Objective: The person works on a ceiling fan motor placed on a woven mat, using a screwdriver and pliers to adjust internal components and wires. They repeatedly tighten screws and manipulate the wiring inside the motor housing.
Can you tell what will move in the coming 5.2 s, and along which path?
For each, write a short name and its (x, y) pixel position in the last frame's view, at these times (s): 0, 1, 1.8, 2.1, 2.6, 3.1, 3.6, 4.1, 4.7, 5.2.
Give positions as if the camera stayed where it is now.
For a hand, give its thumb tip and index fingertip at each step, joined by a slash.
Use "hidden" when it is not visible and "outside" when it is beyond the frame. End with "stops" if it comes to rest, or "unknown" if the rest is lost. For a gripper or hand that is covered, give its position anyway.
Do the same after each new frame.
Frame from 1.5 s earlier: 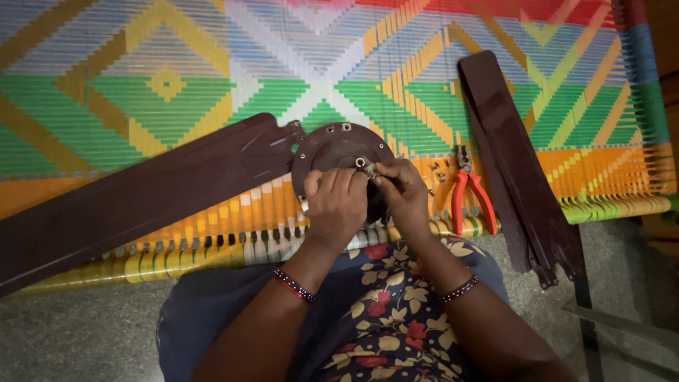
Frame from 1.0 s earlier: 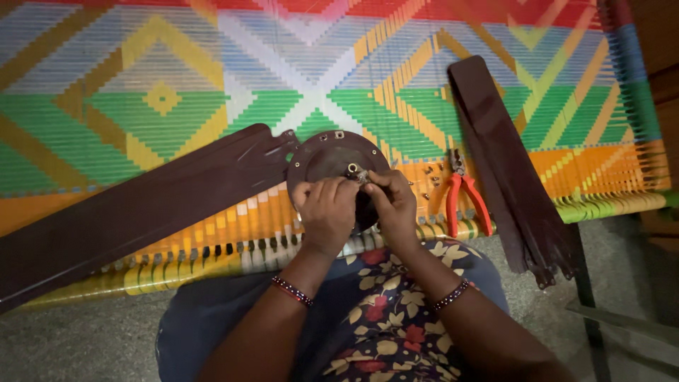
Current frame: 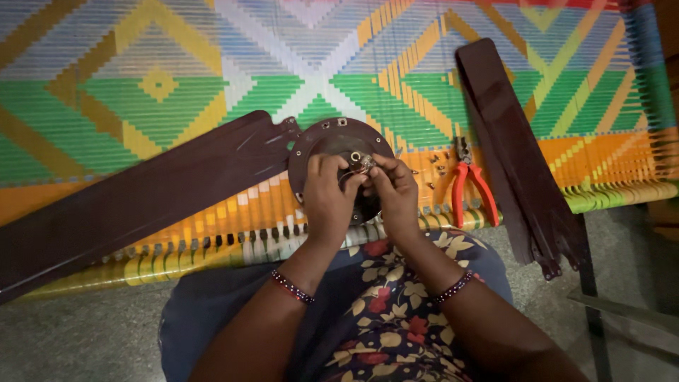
silver cylindrical capacitor with wires: hidden (342, 185) (346, 222) (346, 222) (346, 222) (347, 221) (345, 225) (340, 224) stops
left hand: (363, 178)/(343, 165) (349, 192)/(336, 193) (352, 165)/(362, 137) (355, 164)/(367, 150) stops
right hand: (375, 170)/(373, 159) (375, 167)/(371, 157) (374, 167)/(371, 156) (375, 168)/(372, 161) (362, 171)/(362, 174) (366, 169)/(365, 173) (363, 170)/(368, 174) (359, 183)/(355, 177) (363, 176)/(362, 176) (365, 172)/(362, 174)

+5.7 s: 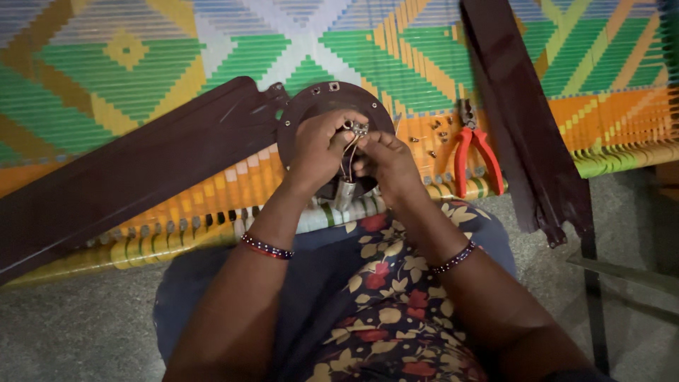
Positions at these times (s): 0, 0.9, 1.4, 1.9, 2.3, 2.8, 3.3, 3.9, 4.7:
silver cylindrical capacitor with wires: (344, 195) (346, 201) (348, 199) (357, 193) (364, 193) (369, 191) (366, 185) hidden hidden

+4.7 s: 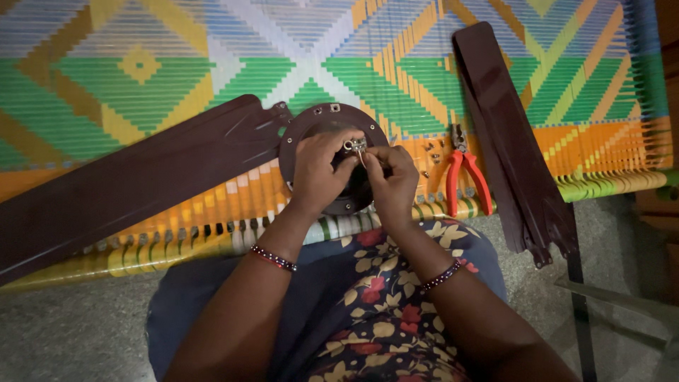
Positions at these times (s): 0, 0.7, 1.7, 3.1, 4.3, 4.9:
black-handled screwdriver: hidden hidden hidden hidden (394, 186) (450, 143)
right hand: (368, 155)/(367, 153) (367, 153)/(361, 155) (371, 162)/(371, 155) (379, 156)/(380, 148) (396, 190)/(397, 180) (439, 153)/(448, 135)

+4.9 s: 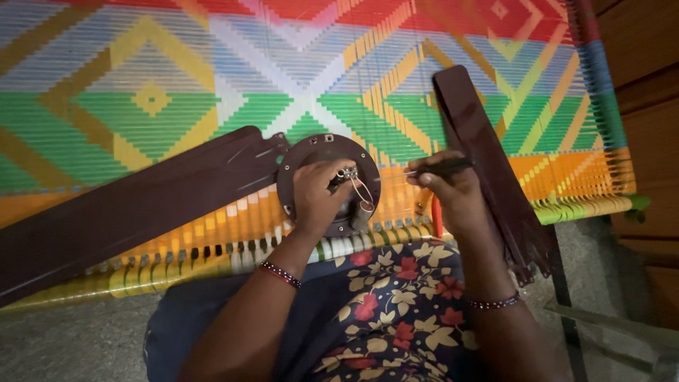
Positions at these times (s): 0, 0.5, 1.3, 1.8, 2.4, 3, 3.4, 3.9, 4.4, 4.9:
black-handled screwdriver: (433, 169) (414, 164) (410, 164) (395, 174) (392, 185) (398, 172) (399, 171) (417, 182) (420, 201) (403, 191)
right hand: (424, 177)/(431, 161) (401, 169)/(411, 157) (395, 169)/(406, 159) (372, 180)/(389, 170) (374, 190)/(381, 185) (379, 168)/(392, 167) (387, 175)/(392, 159) (409, 188)/(427, 177) (416, 209)/(421, 196) (404, 201)/(405, 188)

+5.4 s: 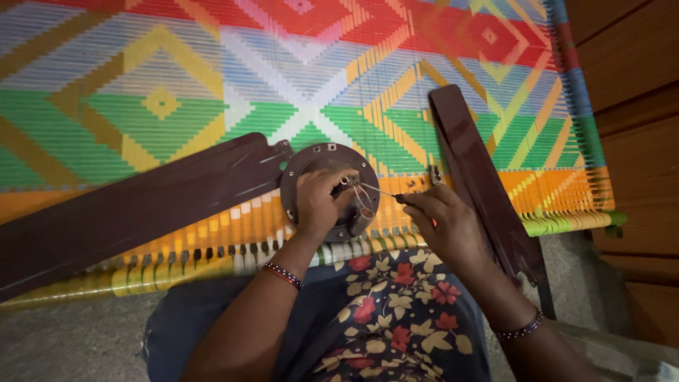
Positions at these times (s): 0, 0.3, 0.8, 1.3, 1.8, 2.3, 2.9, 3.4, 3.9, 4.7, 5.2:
black-handled screwdriver: (405, 199) (404, 199) (396, 197) (390, 192) (390, 191) (390, 194) (388, 197) (384, 196) (392, 198) (389, 198) (386, 201)
right hand: (407, 209)/(406, 195) (407, 207)/(407, 195) (416, 214)/(396, 193) (404, 203)/(397, 197) (405, 203)/(397, 196) (409, 208)/(406, 205) (407, 212)/(403, 209) (407, 212)/(399, 205) (388, 202)/(393, 203) (385, 197)/(393, 204) (390, 214)/(384, 200)

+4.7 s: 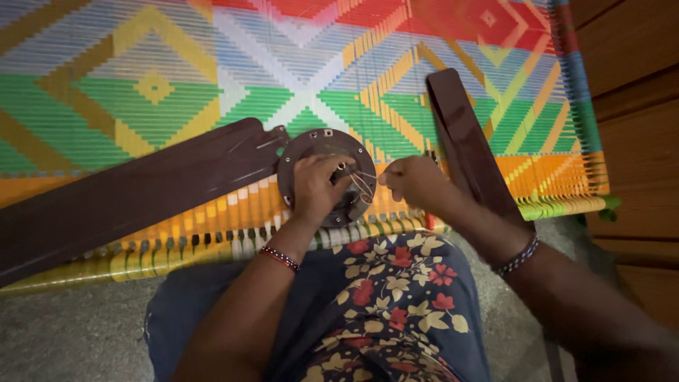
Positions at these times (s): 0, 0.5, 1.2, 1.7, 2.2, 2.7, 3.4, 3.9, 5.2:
black-handled screwdriver: (385, 179) (382, 182) (383, 180) (384, 183) (384, 175) (383, 183) (394, 223) (379, 222) (386, 192)
left hand: (355, 177)/(351, 162) (353, 177)/(351, 162) (354, 177)/(354, 161) (357, 178)/(355, 163) (357, 179)/(355, 164) (358, 178)/(357, 161) (354, 180)/(355, 160) (353, 189)/(350, 141) (368, 247)/(352, 226)
right hand: (382, 178)/(389, 186) (387, 195)/(381, 181) (402, 195)/(386, 175) (390, 183)/(387, 182) (400, 188)/(393, 179) (384, 185)/(381, 187) (385, 204)/(380, 197) (366, 208)/(362, 207) (387, 200)/(390, 183)

